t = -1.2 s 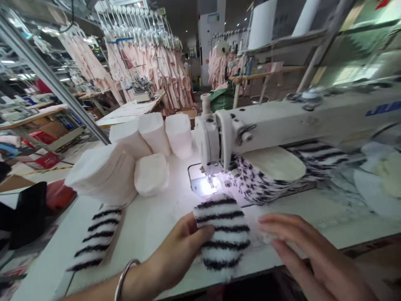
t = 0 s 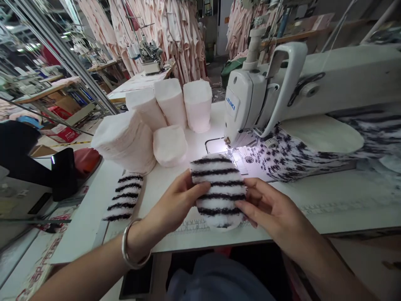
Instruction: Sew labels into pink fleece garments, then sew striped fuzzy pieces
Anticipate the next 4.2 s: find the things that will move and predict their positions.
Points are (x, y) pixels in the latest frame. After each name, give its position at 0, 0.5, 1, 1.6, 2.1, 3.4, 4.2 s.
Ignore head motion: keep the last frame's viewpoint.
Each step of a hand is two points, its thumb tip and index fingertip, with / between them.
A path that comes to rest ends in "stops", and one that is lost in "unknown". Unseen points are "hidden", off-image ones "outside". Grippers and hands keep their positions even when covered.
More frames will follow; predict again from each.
black-and-white striped fuzzy piece: (218, 191) (214, 199) (211, 202) (212, 200) (214, 200) (230, 181) (230, 171)
left hand: (212, 182)/(215, 177) (208, 191)/(204, 189) (206, 178)/(202, 180) (210, 176)/(206, 179) (209, 176)/(206, 178) (225, 178)/(236, 164) (223, 172)/(230, 167)
right hand: (237, 197)/(234, 184) (231, 205)/(223, 192) (233, 206)/(219, 195) (232, 210)/(219, 189) (236, 201)/(223, 188) (249, 181)/(233, 169) (265, 178)/(241, 165)

